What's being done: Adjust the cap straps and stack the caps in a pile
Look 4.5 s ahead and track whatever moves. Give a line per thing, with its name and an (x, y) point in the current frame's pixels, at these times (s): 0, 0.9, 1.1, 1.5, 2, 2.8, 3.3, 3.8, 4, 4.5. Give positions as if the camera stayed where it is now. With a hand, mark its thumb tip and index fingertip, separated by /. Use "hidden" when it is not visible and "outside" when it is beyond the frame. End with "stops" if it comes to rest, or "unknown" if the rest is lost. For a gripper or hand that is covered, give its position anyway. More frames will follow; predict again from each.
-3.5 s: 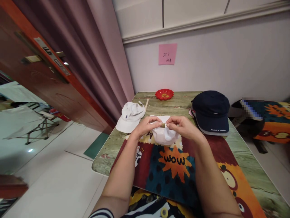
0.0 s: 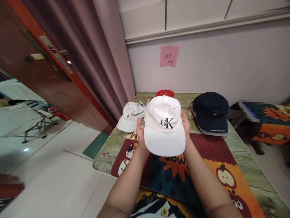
white CK logo cap: (164, 123) (161, 125) (164, 124) (164, 123) (165, 120) (202, 86) (211, 106) (212, 107) (211, 104) (210, 105)
right hand: (182, 111)/(166, 108) (176, 112)/(163, 110) (182, 110)/(168, 108) (181, 107)/(168, 107) (184, 108)/(170, 107) (218, 96)/(221, 93) (224, 116)/(227, 116) (229, 116)/(240, 117) (222, 100)/(245, 95) (200, 113)/(233, 107)

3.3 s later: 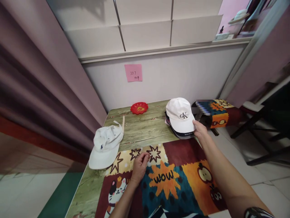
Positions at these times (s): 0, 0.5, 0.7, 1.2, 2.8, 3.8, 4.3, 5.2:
white CK logo cap: (181, 114) (182, 115) (180, 114) (180, 115) (184, 121) stops
white cap with polo logo: (106, 145) (106, 145) (106, 145) (106, 145) (106, 145) (110, 134) (146, 141) (146, 137)
left hand: (149, 155)/(150, 157) (148, 156)/(150, 157) (149, 155)/(150, 157) (149, 156)/(151, 158) (102, 171)/(100, 176) (103, 149)/(100, 146) (137, 172)/(141, 159) (134, 149)/(133, 139)
right hand: (191, 121)/(193, 120) (195, 120)/(201, 119) (187, 110)/(200, 104) (174, 123)/(195, 113) (148, 142)/(147, 141) (146, 141)/(146, 141) (155, 131)/(146, 131) (158, 142)/(156, 132)

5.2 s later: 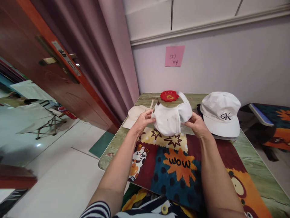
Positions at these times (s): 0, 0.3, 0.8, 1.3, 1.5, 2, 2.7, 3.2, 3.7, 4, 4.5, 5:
white cap with polo logo: (169, 119) (166, 131) (166, 133) (170, 132) (170, 132) (170, 133) (170, 136) stops
left hand: (158, 120)/(159, 113) (156, 131)/(159, 126) (164, 127)/(161, 118) (162, 126)/(156, 121) (160, 126)/(155, 122) (160, 125)/(159, 120) (166, 129)/(163, 122) (166, 128)/(163, 121) (166, 129)/(165, 124) (163, 130)/(166, 125) stops
right hand: (182, 123)/(182, 115) (179, 129)/(175, 124) (169, 123)/(168, 124) (181, 114)/(180, 116) (183, 115)/(182, 115) (181, 114)/(181, 115) (171, 121)/(173, 128) (171, 123)/(174, 130) (173, 125)/(174, 131) (169, 126)/(169, 130) (166, 126)/(169, 130) (168, 127)/(169, 130)

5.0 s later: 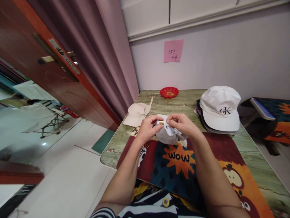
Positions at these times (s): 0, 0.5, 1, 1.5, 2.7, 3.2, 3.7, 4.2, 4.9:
white cap with polo logo: (169, 132) (169, 132) (169, 132) (168, 130) (168, 131) (166, 133) (169, 130) (163, 132) (167, 126)
left hand: (162, 126)/(164, 121) (162, 126)/(163, 121) (163, 120)/(163, 118) (160, 120)/(159, 123) (161, 125)/(160, 128) (152, 123)/(157, 123) (136, 112)/(147, 108) (140, 113)/(150, 107) (139, 111)/(157, 107)
right hand: (166, 122)/(167, 125) (169, 123)/(170, 126) (168, 121)/(169, 125) (174, 115)/(172, 123) (177, 129)/(175, 129) (180, 125)/(177, 126) (191, 113)/(185, 110) (192, 108)/(183, 103) (193, 104)/(179, 102)

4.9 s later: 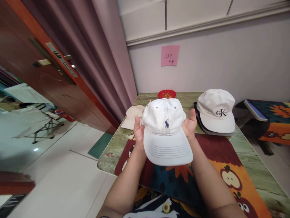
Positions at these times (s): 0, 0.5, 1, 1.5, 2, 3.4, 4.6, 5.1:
white cap with polo logo: (166, 129) (145, 117) (187, 98) (215, 102) (222, 91) hidden (216, 107) (216, 107)
beige cap: (133, 115) (133, 115) (133, 115) (133, 115) (133, 115) (133, 115) (136, 115) (163, 118)
left hand: (138, 115)/(155, 110) (123, 109)/(135, 101) (167, 130)/(171, 133) (169, 139)/(170, 140) (169, 139)/(170, 140) (168, 142)/(170, 142) (130, 124)/(130, 122) (154, 131)/(154, 126)
right hand: (191, 107)/(177, 105) (170, 117)/(156, 122) (207, 108)/(207, 99) (229, 116)/(232, 114) (235, 111)/(235, 109) unknown

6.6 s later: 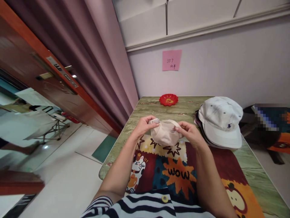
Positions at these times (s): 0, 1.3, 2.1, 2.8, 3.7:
left hand: (160, 125)/(158, 123) (158, 124)/(161, 121) (162, 124)/(160, 121) (163, 125)/(162, 122) (166, 128)/(164, 126)
right hand: (175, 128)/(175, 129) (177, 122)/(176, 125) (172, 124)/(171, 127) (170, 126)/(171, 129) (171, 129)/(170, 131)

